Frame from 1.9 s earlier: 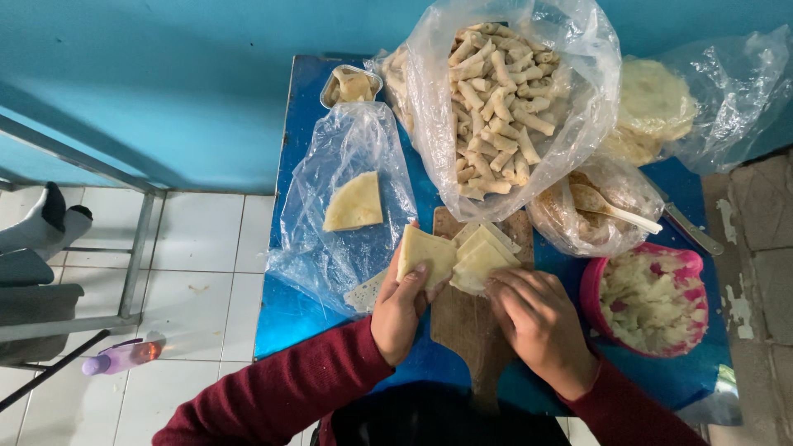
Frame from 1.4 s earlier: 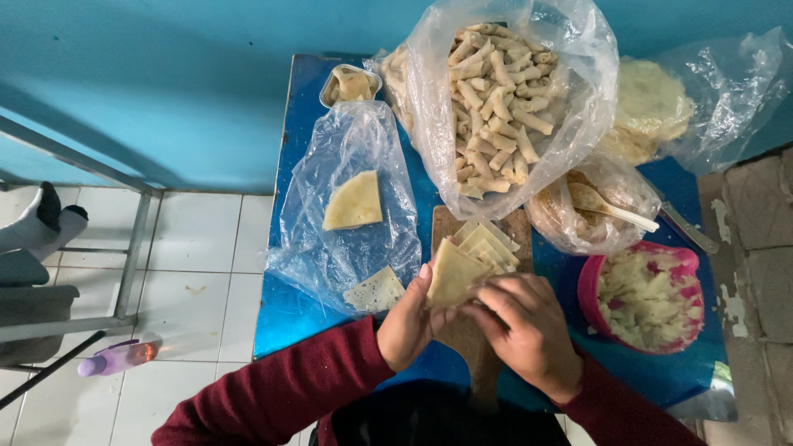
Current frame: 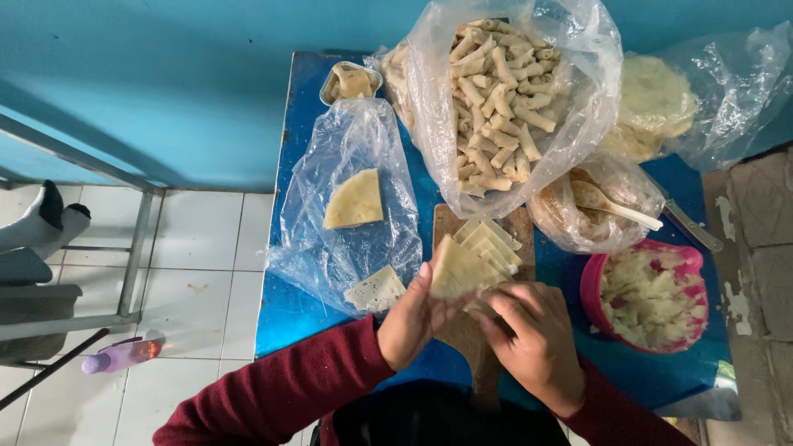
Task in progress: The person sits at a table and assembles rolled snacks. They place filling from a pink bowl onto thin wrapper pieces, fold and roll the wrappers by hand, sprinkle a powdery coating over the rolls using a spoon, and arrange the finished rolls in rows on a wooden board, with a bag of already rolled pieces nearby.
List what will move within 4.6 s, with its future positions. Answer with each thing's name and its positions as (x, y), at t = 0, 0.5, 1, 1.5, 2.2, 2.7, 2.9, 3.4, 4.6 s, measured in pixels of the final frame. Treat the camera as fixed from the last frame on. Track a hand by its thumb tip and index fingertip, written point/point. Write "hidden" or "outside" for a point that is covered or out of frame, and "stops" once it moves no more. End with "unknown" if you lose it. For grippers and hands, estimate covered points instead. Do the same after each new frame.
small stack of pale yellow wrappers: (460, 271) (465, 284) (446, 264) (441, 260) (468, 301) (466, 297) (462, 293) (436, 290) (462, 323)
thin triangular wrapper piece: hidden hidden (552, 272) (481, 287) hidden hidden hidden hidden hidden
thin triangular wrapper piece: hidden hidden hidden hidden hidden (491, 291) (488, 295) (531, 282) (473, 289)
left hand: (423, 266)/(454, 239) (465, 309)/(471, 258) (428, 275)/(442, 239) (424, 273)/(434, 235) (458, 296)/(477, 266) (451, 287)/(477, 266) (463, 303)/(480, 267) (427, 289)/(449, 276) (451, 320)/(463, 298)
right hand: (475, 315)/(485, 295) (476, 307)/(478, 287) (560, 275)/(560, 280) (479, 315)/(487, 302) (492, 306)/(491, 298) (512, 297)/(506, 290) (506, 306)/(503, 296) (561, 285)/(557, 279) (488, 313)/(495, 278)

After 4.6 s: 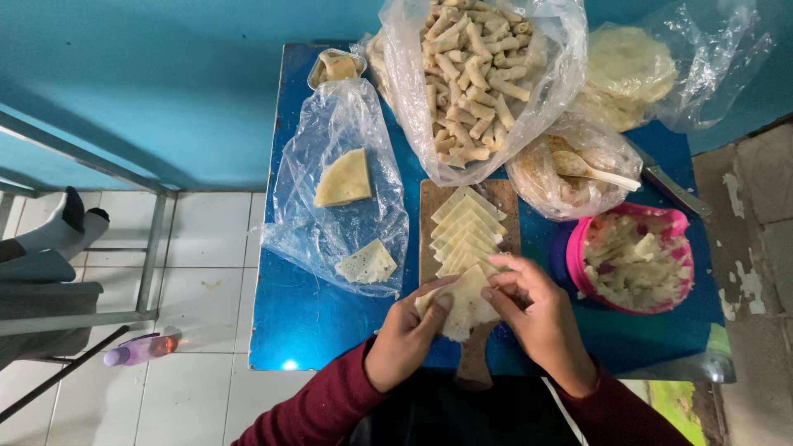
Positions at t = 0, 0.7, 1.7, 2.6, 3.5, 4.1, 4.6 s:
thin triangular wrapper piece: hidden hidden hidden hidden (514, 283) (475, 291) hidden
thin speckled wrapper piece: hidden hidden (359, 176) (387, 216) (391, 321) (414, 331) (471, 302)
left hand: (449, 300)/(462, 280) (449, 306)/(463, 295) (359, 190)/(359, 184) (368, 203)/(379, 203) (377, 318)/(388, 317) (411, 320)/(404, 289) (462, 287)/(460, 273)
right hand: (487, 294)/(493, 259) (474, 324)/(479, 278) (498, 304)/(507, 266) (492, 297)/(495, 278) (546, 277)/(537, 265) (486, 277)/(493, 270) (481, 292)/(485, 263)

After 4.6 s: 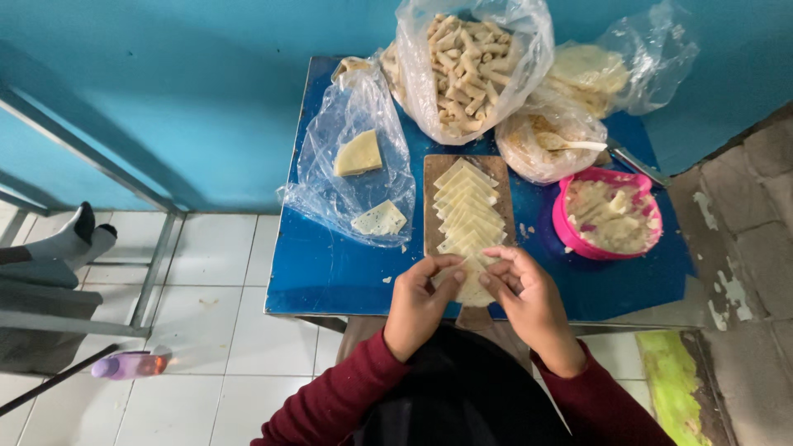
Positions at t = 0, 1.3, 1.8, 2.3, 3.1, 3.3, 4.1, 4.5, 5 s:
left hand: (460, 275)/(458, 263) (453, 261)/(444, 248) (433, 247)/(430, 240) (442, 250)/(439, 241) (440, 250)/(437, 241) (440, 249)/(438, 241) (448, 256)/(446, 250) (447, 253)/(442, 245) (447, 256)/(447, 230)
right hand: (479, 280)/(481, 253) (574, 250)/(595, 223) (593, 254)/(597, 239) (605, 261)/(612, 245) (600, 253)/(602, 236) (612, 257)/(616, 231) (611, 263)/(605, 244) (612, 262)/(605, 242) (570, 265)/(543, 244)

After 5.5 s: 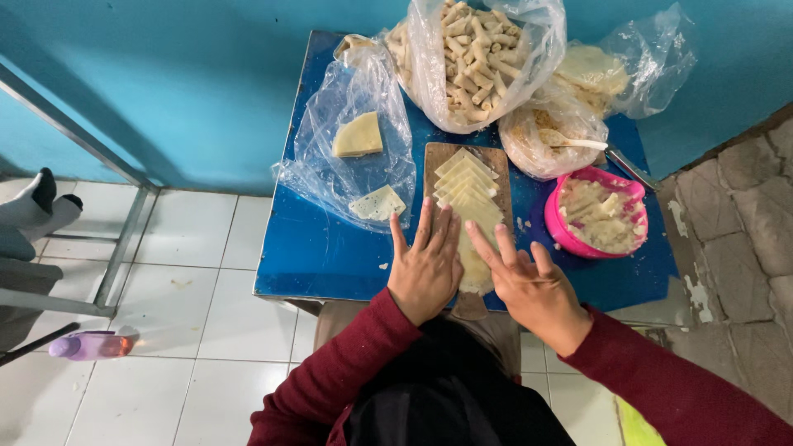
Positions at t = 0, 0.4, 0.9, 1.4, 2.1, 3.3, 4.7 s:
left hand: (455, 258)/(453, 217) (457, 258)/(454, 216) (452, 258)/(450, 215) (455, 235)/(446, 195) (453, 229)/(446, 191) (436, 222)/(431, 187) (439, 224)/(434, 188)
right hand: (508, 264)/(507, 254) (530, 262)/(472, 247) (510, 218)/(463, 198) (494, 211)/(455, 189) (504, 193)/(454, 184) (583, 266)/(587, 242) (573, 264)/(586, 243)

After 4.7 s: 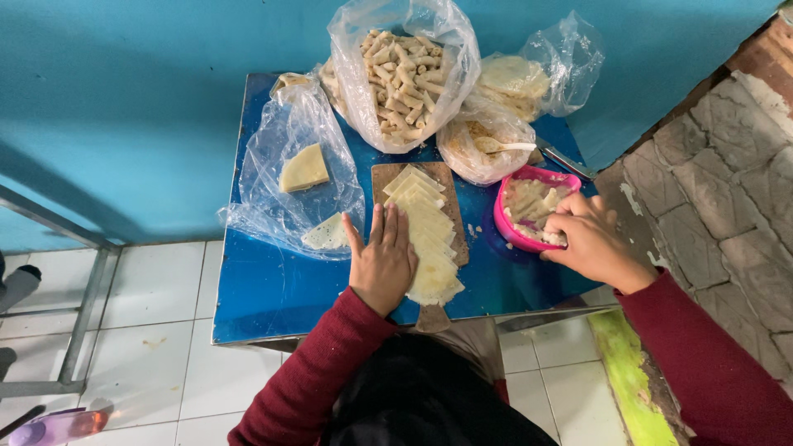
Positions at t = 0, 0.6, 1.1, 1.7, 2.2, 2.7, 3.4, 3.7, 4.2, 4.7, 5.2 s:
left hand: (408, 244)/(397, 209) (409, 226)/(394, 189) (414, 223)/(404, 185) (415, 224)/(403, 186) (417, 226)/(405, 189) (416, 257)/(401, 217) (421, 271)/(408, 230) stops
right hand: (544, 261)/(551, 239) (445, 211)/(417, 197) (462, 198)/(452, 188) (445, 166)/(397, 157) (431, 172)/(401, 152) (483, 261)/(435, 244) (509, 272)/(466, 265) (484, 261)/(433, 266) (469, 219)/(417, 207) (464, 199)/(418, 186) (449, 184)/(427, 158)

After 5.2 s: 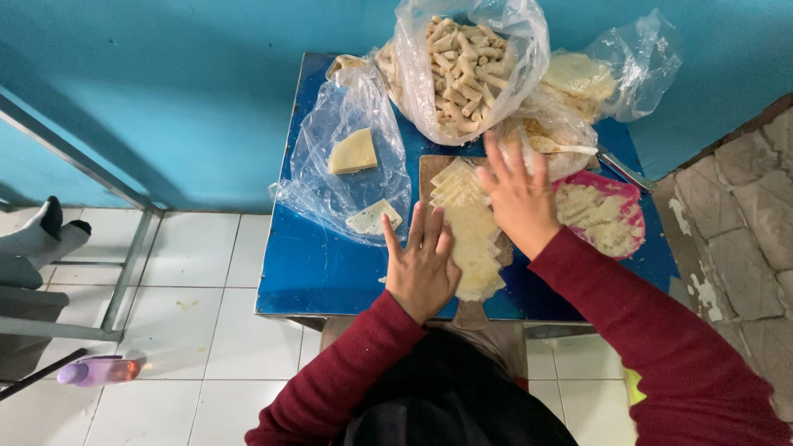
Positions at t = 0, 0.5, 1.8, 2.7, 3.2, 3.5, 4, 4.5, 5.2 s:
left hand: (451, 259)/(443, 221) (451, 269)/(449, 230) (450, 268)/(449, 230) (446, 269)/(446, 230) (442, 267)/(442, 229) (434, 266)/(435, 228) (434, 263)/(435, 226) (437, 265)/(438, 227) (444, 268)/(443, 229)
right hand: (490, 180)/(470, 151) (472, 318)/(464, 267) (528, 263)/(500, 236) (506, 233)/(467, 204) (575, 263)/(566, 221) (564, 301)/(581, 244) (600, 280)/(616, 247) (580, 270)/(575, 263) (550, 273)/(531, 260)

